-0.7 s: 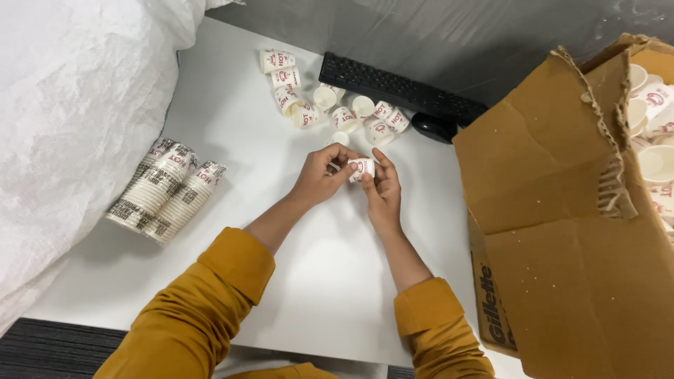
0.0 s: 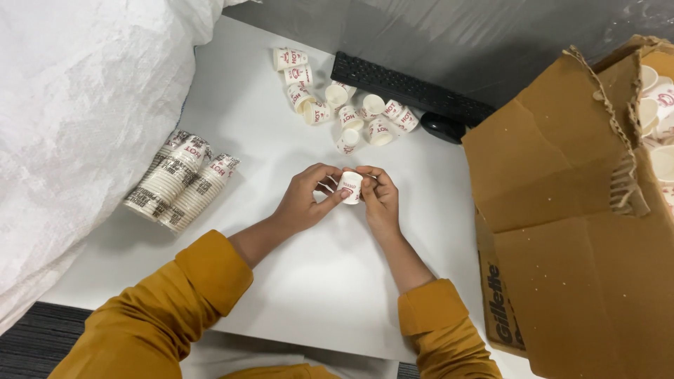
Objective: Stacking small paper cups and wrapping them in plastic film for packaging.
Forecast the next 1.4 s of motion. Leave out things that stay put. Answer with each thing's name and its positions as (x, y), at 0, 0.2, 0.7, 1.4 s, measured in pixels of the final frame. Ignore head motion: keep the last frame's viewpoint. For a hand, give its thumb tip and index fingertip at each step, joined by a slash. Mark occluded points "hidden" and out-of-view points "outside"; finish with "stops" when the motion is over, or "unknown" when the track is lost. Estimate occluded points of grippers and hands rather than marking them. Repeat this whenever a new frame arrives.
small white paper cup with red print: (351, 187) (346, 189) (343, 209) (341, 213)
left hand: (347, 193)/(343, 176) (342, 193)/(342, 173) (344, 199)/(336, 197) (340, 200)/(330, 189)
right hand: (365, 177)/(358, 170) (361, 181)/(354, 175) (341, 223)/(350, 194) (353, 214)/(355, 193)

